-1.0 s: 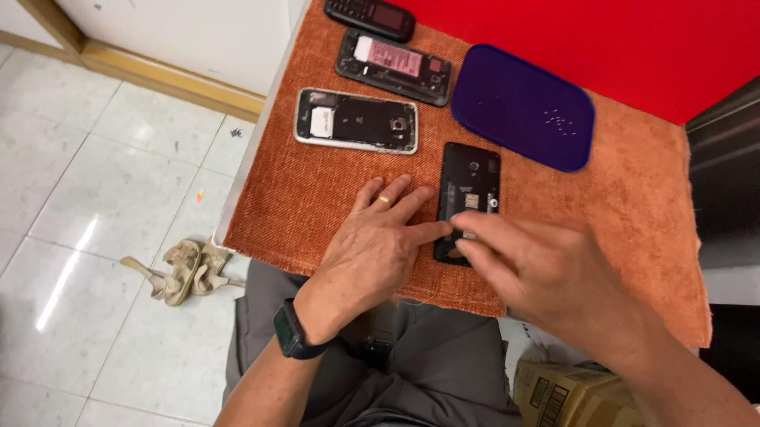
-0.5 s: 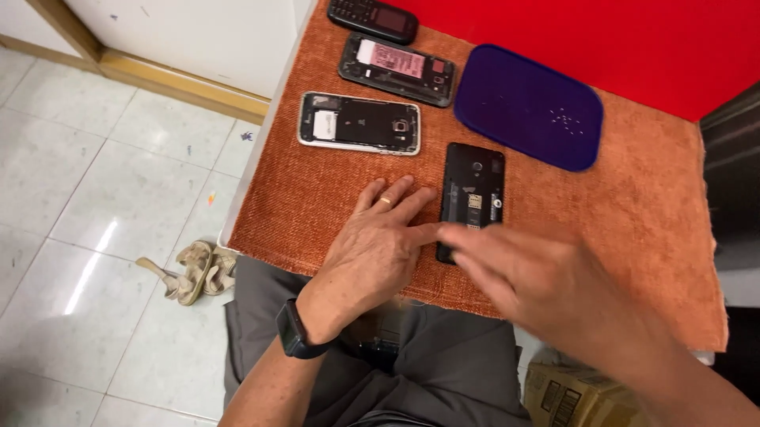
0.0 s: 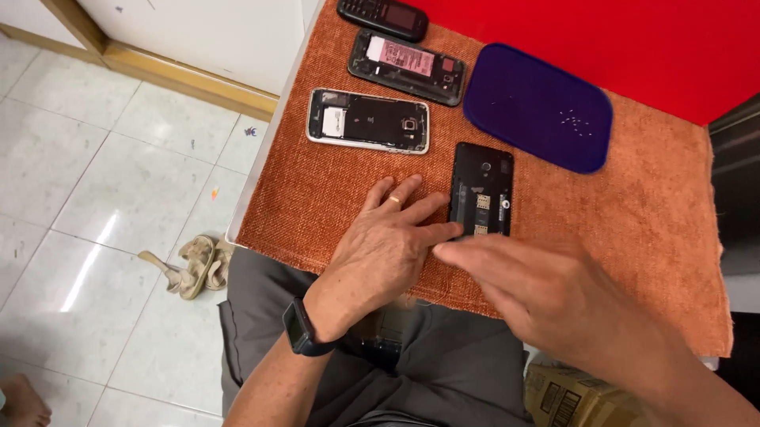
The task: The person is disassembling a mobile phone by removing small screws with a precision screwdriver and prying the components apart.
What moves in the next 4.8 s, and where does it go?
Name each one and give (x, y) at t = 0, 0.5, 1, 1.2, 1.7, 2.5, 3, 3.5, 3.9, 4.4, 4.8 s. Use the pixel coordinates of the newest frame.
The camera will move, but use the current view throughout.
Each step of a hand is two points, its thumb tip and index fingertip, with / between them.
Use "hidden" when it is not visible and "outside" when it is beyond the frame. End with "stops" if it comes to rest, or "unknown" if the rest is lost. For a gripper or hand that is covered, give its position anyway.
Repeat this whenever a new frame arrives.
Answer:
left hand: (430, 245)/(453, 232) (427, 246)/(450, 236) (432, 246)/(457, 224) (439, 240)/(459, 210) (407, 243)/(413, 221) (408, 239)/(417, 227) (438, 247)/(451, 218) (424, 251)/(430, 224) (418, 245)/(423, 222) (422, 247)/(428, 222) (418, 256)/(427, 221)
right hand: (476, 280)/(449, 248) (483, 265)/(456, 235) (485, 260)/(462, 218) (490, 257)/(463, 224) (484, 247)/(487, 243) (435, 227)/(424, 224) (468, 264)/(443, 248) (470, 241)/(458, 237) (460, 243)/(454, 241) (451, 239)/(452, 240) (464, 255)/(424, 228)

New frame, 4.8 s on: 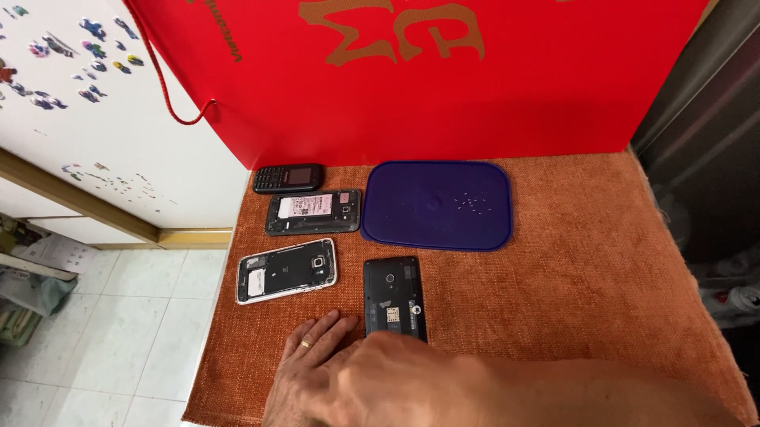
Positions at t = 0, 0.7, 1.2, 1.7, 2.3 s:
gold precision screwdriver: hidden (458, 195) (452, 199) (458, 233) (502, 260)
left hand: (366, 385)/(365, 348) (357, 371)/(374, 348) (357, 372)/(372, 350) (354, 379)/(372, 352) (379, 373)/(383, 368)
right hand: (347, 406)/(310, 388) (455, 193)/(456, 160) (449, 196)/(451, 161) (453, 224)/(457, 187) (507, 258)/(502, 231)

